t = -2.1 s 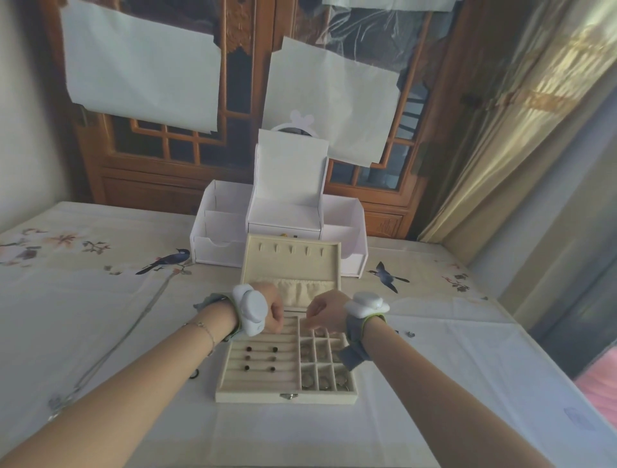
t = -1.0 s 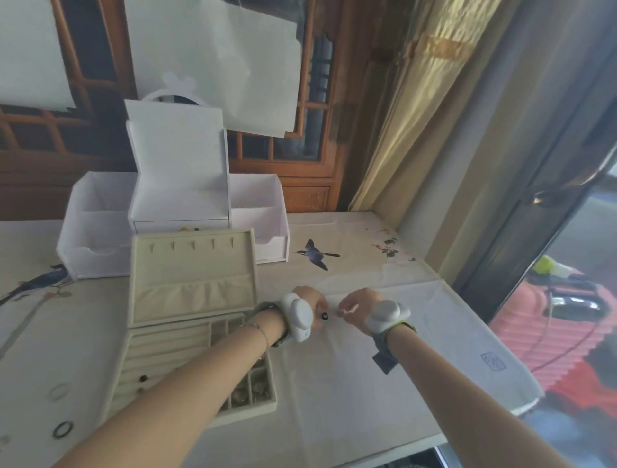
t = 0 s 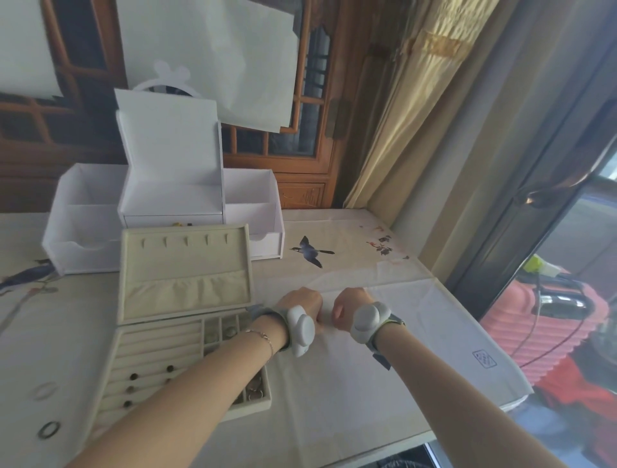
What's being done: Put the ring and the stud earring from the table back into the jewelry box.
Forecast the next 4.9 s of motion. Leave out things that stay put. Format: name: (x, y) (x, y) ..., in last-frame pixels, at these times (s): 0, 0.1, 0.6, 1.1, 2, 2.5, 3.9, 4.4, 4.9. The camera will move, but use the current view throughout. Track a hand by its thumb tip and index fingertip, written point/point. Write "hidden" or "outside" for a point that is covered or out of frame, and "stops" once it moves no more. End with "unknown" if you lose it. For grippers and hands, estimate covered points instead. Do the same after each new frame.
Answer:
dark stud earring: (318, 317) (317, 317) (313, 317) (247, 317) hidden hidden hidden hidden hidden
left hand: (312, 319)/(312, 317) (313, 318)/(312, 316) (310, 311)/(310, 312) (255, 307)/(255, 303) (138, 356)/(138, 354) (141, 359)/(144, 337) (143, 356)/(150, 350) unknown
right hand: (342, 316)/(343, 319) (343, 317)/(345, 319) (337, 311)/(337, 317) (269, 304)/(264, 305) (171, 351)/(163, 357) (166, 359)/(165, 360) (163, 350)/(169, 347) (165, 350)/(171, 348) (164, 344)/(169, 344)

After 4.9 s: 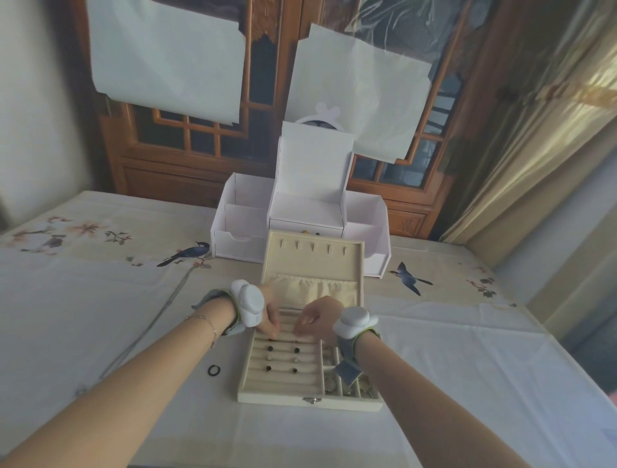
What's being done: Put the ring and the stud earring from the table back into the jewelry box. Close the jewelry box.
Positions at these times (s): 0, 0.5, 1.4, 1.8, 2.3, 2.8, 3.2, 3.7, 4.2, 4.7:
cream jewelry box with hinged lid: (311, 314) (311, 316) (312, 313) (314, 318) (316, 343) (315, 351) stops
left hand: (277, 335)/(274, 330) (264, 287)/(248, 271) (280, 271)/(280, 264) (282, 252)/(263, 269) (275, 282)/(258, 295) (287, 354)/(266, 340) (292, 364)/(265, 328) (330, 370)/(316, 335) (320, 371)/(327, 334) (339, 413)/(330, 344)
right hand: (293, 329)/(295, 330) (357, 288)/(366, 285) (368, 241)/(357, 271) (379, 233)/(371, 266) (373, 298)/(367, 304) (364, 352)/(359, 349) (369, 359)/(366, 329) stops

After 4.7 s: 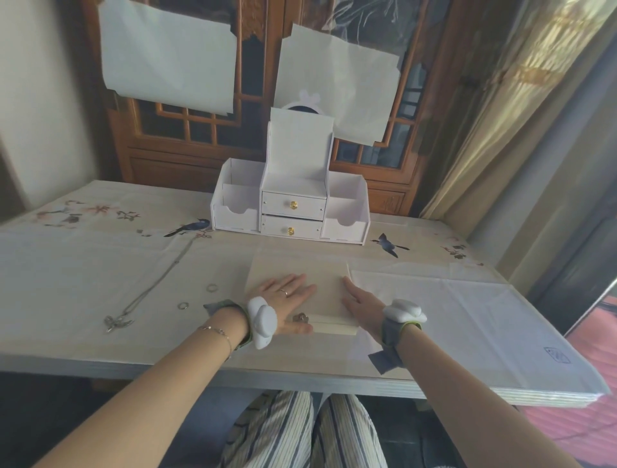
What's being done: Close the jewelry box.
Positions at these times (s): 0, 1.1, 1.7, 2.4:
left hand: (320, 327)/(314, 283) (305, 321)/(314, 284) (306, 327)/(317, 284) (307, 318)/(312, 285)

